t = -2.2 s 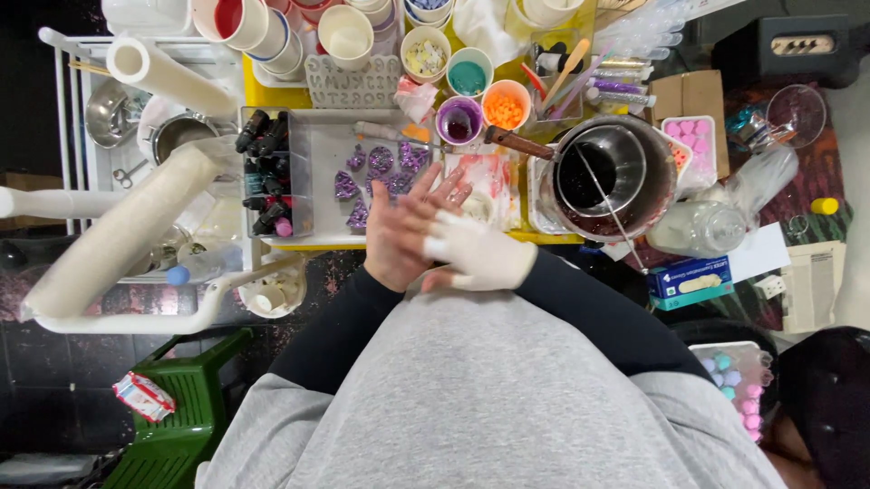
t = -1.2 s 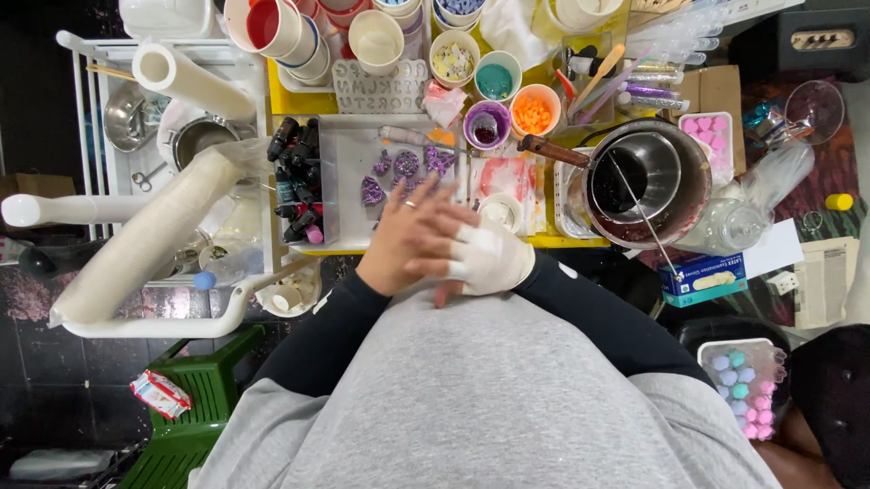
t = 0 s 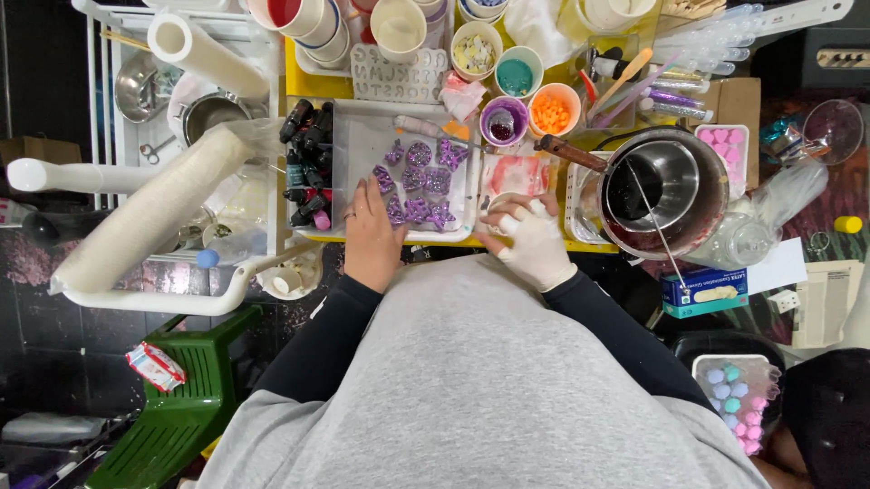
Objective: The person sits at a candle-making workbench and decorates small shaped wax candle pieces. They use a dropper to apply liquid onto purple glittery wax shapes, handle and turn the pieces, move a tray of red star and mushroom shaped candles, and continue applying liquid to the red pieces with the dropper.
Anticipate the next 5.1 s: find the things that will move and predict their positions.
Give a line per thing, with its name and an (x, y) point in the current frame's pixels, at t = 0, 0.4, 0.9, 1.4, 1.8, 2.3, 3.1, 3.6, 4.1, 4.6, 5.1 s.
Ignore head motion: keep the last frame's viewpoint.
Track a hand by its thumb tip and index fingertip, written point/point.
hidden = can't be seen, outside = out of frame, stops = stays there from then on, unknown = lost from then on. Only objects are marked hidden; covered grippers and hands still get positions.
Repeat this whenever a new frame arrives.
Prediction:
bunch of purple glittery wax shapes: (419, 183) (409, 176) (402, 163) (403, 163) (401, 156) (385, 156) (390, 151) (398, 133) stops
metal tool with white wrapped handle: (434, 130) (434, 130) (434, 130) (434, 130) (434, 130) (423, 119) (429, 121) (452, 131) (452, 140) (445, 92) (449, 75)
left hand: (410, 228)/(371, 175) (395, 208)/(347, 154) (381, 180)/(344, 133) (395, 212)/(348, 166) (402, 214)/(355, 180) (400, 209)/(350, 185) (409, 188)/(363, 173) (413, 188)/(382, 182) (401, 157)/(407, 154) (397, 200)/(380, 193) (410, 193)/(408, 183)
right hand: (479, 235)/(488, 227) (444, 227)/(458, 199) (430, 213)/(450, 191) (426, 220)/(433, 207) (414, 217)/(416, 184) (422, 136)/(415, 123) (424, 121)/(422, 109) (458, 142)/(464, 122) (466, 154)/(462, 134) (452, 95)/(447, 71) (459, 86)/(450, 59)

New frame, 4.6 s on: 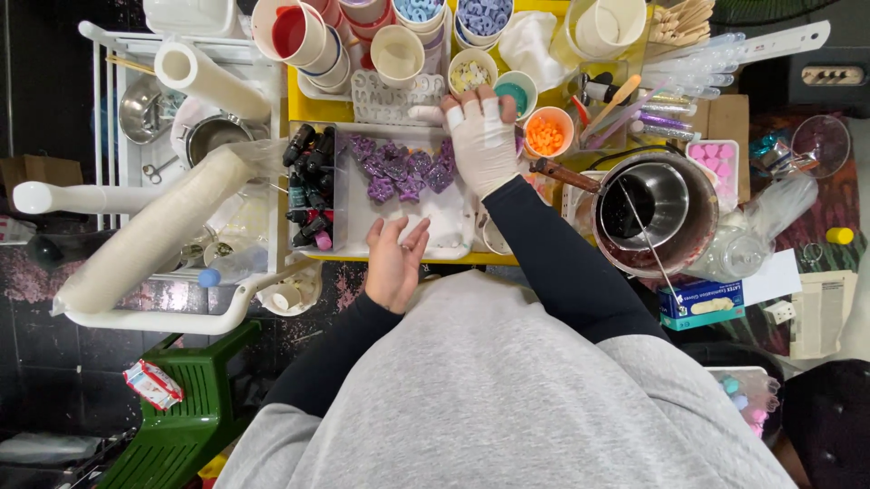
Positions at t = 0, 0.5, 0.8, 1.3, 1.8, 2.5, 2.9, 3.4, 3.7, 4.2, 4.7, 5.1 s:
metal tool with white wrapped handle: (446, 117) (449, 100) (454, 106) (467, 98) stops
white tray of red wax shapes: hidden hidden hidden hidden (700, 180) (700, 180) (700, 180) (700, 180) (723, 161) (728, 162) (774, 176) outside
left hand: (401, 223)/(383, 215) (414, 216)/(411, 205) (415, 216)/(412, 205) (420, 217)/(420, 205) (447, 218)/(446, 202) (521, 238)/(527, 244) (544, 210)/(550, 210) (556, 192)/(557, 195) (563, 192)/(564, 192) (564, 198)/(567, 198) (577, 192)/(580, 193) (571, 197)/(574, 197)
right hand: (454, 122)/(448, 100) (460, 112)/(451, 87) (460, 114)/(459, 91) (469, 141)/(472, 89) (484, 232)/(475, 197) (809, 259)/(781, 262) (643, 225)/(634, 221) (630, 204)/(627, 204) (636, 199)/(638, 196) (646, 195)/(649, 197) (671, 212)/(683, 208) (775, 245)/(780, 224)

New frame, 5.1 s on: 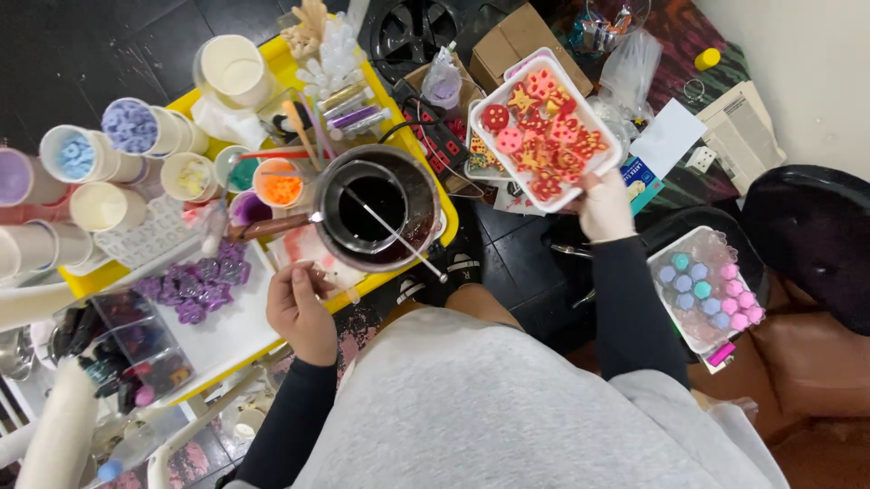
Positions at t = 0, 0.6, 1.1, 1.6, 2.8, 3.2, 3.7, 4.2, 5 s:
white tray of red wax shapes: (545, 133) (212, 428) (167, 459) (204, 403) (201, 376) (210, 363) (212, 357) (232, 347) (232, 347)
left hand: (298, 272)/(309, 267) (196, 380)/(235, 325) (172, 453)/(187, 414) (187, 424)/(197, 395) (178, 407)/(200, 378) (184, 402)/(211, 382) (179, 406)/(192, 387) (196, 411)/(177, 420) (223, 389)/(238, 359)
right hand: (578, 180)/(576, 155) (406, 308)/(387, 254) (293, 363)/(266, 331) (292, 360)/(282, 319) (267, 374)/(278, 306) (277, 369)/(268, 306) (273, 370)/(253, 308) (243, 365)/(233, 339) (257, 383)/(214, 372)

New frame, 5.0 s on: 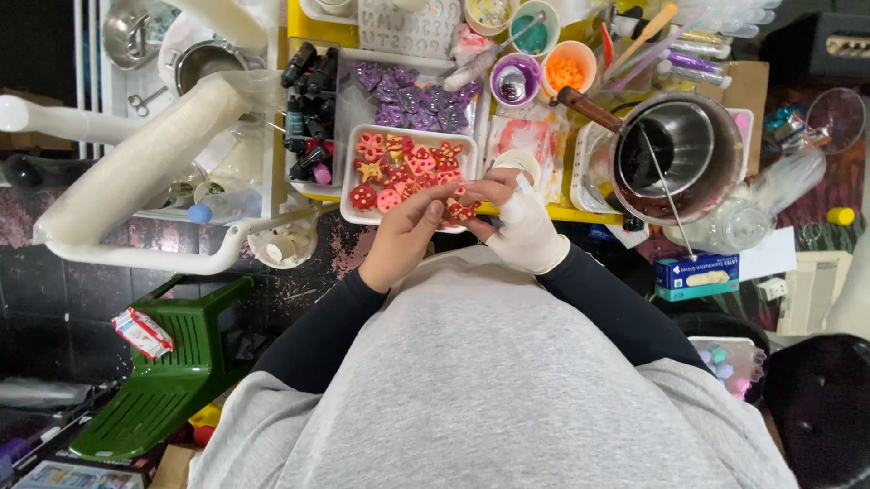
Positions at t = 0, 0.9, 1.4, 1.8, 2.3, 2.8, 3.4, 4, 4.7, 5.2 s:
metal tool with white wrapped handle: (483, 62) (483, 62) (483, 62) (483, 62) (483, 62) (483, 62) (483, 62) (496, 47) (484, 60) (484, 60)
red wax piece with gold details: (461, 208) (428, 194) (438, 193) (485, 194) (521, 205) (542, 215) (541, 220) (538, 215) stops
short white paper cup: (515, 168) (520, 173) (533, 142) (554, 146) stops
paper cup of purple wax: (515, 79) (515, 79) (515, 79) (515, 79) (515, 79) (515, 79) (515, 79) (515, 79) (527, 95) (510, 72)
left hand: (440, 207)/(456, 188) (403, 181)/(434, 182) (413, 182)/(445, 188) (466, 184)/(484, 185) (512, 204)/(517, 197) (521, 191)/(518, 157) (532, 116)/(513, 75) (535, 119)/(510, 59) (532, 124)/(515, 65) (513, 105)/(505, 36)
right hand: (469, 219)/(470, 186) (506, 194)/(533, 137) (517, 166)/(552, 116) (534, 202)/(558, 157) (535, 225)/(553, 190) (538, 228)/(542, 207) (534, 236)/(543, 215) (532, 229)/(541, 211) (527, 226)/(537, 208) (534, 223)/(541, 205)

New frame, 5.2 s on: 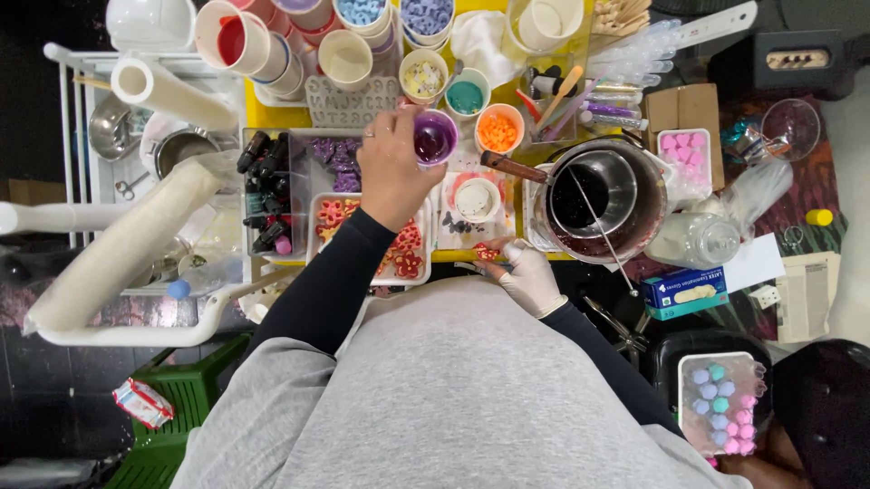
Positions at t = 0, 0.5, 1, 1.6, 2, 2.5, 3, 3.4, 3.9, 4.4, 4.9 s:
red wax piece with gold details: (487, 251) (487, 255) (483, 253) (480, 241) (459, 249) (421, 242) (411, 257) (408, 259) (425, 255) (454, 236) (474, 231)
short white paper cup: (476, 200) (476, 200) (476, 200) (476, 200) (476, 200) (463, 200) (442, 156) (436, 149) (459, 137) stops
paper cup of purple wax: (432, 137) (470, 93) (473, 100) (464, 90) stops
left hand: (439, 165)/(418, 110) (473, 123)/(465, 64) (465, 122)/(468, 79) (458, 190)/(455, 153) (458, 264)/(460, 234) (422, 254)/(415, 239) (412, 270)/(408, 252) (408, 273)/(405, 255) (426, 271)/(429, 250) (460, 247)/(452, 229) (472, 240)/(477, 224)
right hand: (483, 265)/(489, 247) (483, 268)/(491, 250) (477, 268)/(479, 245) (475, 253)/(478, 232) (469, 253)/(468, 237) (456, 230)/(457, 188) (439, 183)/(450, 129) (446, 187)/(452, 129) (446, 196)/(447, 137) (521, 302)/(501, 274) (665, 159)/(677, 155)

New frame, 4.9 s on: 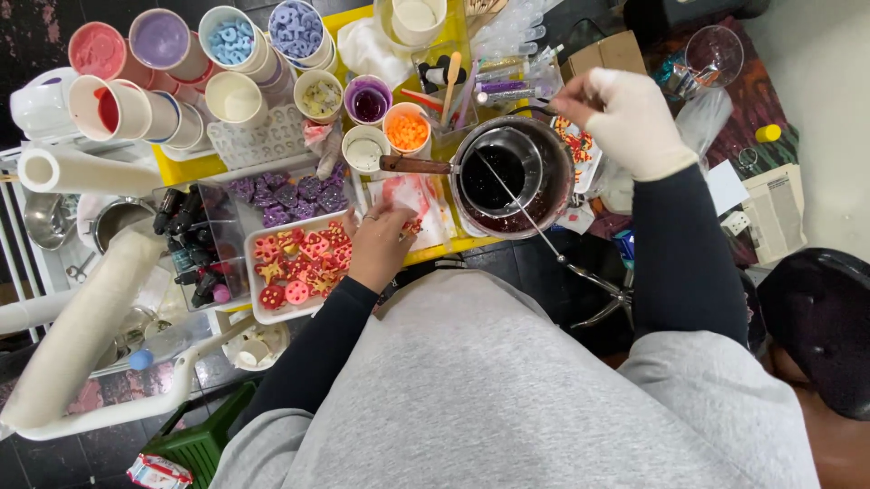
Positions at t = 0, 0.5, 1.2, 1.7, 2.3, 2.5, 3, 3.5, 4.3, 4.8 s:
red wax piece with gold details: (412, 225) (409, 221) hidden hidden hidden hidden hidden (405, 209) stops
clear plastic dropper: hidden hidden (510, 31) (523, 29) (598, 78) (569, 127) (574, 137) (534, 142) (627, 184) hidden
pink-stained plastic dropper: hidden hidden hidden hidden hidden hidden (428, 182) (318, 208) (486, 206) (495, 52)
left hand: (412, 234)/(412, 218) (409, 230)/(403, 219) (421, 230)/(411, 210) (418, 234)/(410, 215) (448, 198)/(433, 191) (450, 192)/(429, 174) (436, 204)/(415, 180) (335, 217)/(320, 191) (460, 259)/(412, 173) (414, 233)/(392, 187)
right hand: (554, 111)/(566, 104) (559, 47)/(565, 42) (512, 40)/(523, 23) (526, 37)/(537, 23) (658, 101)/(670, 106) (636, 159)/(650, 161) (632, 173)/(645, 145) (568, 177)/(549, 174) (486, 203)/(528, 197) (500, 49)/(518, 45)

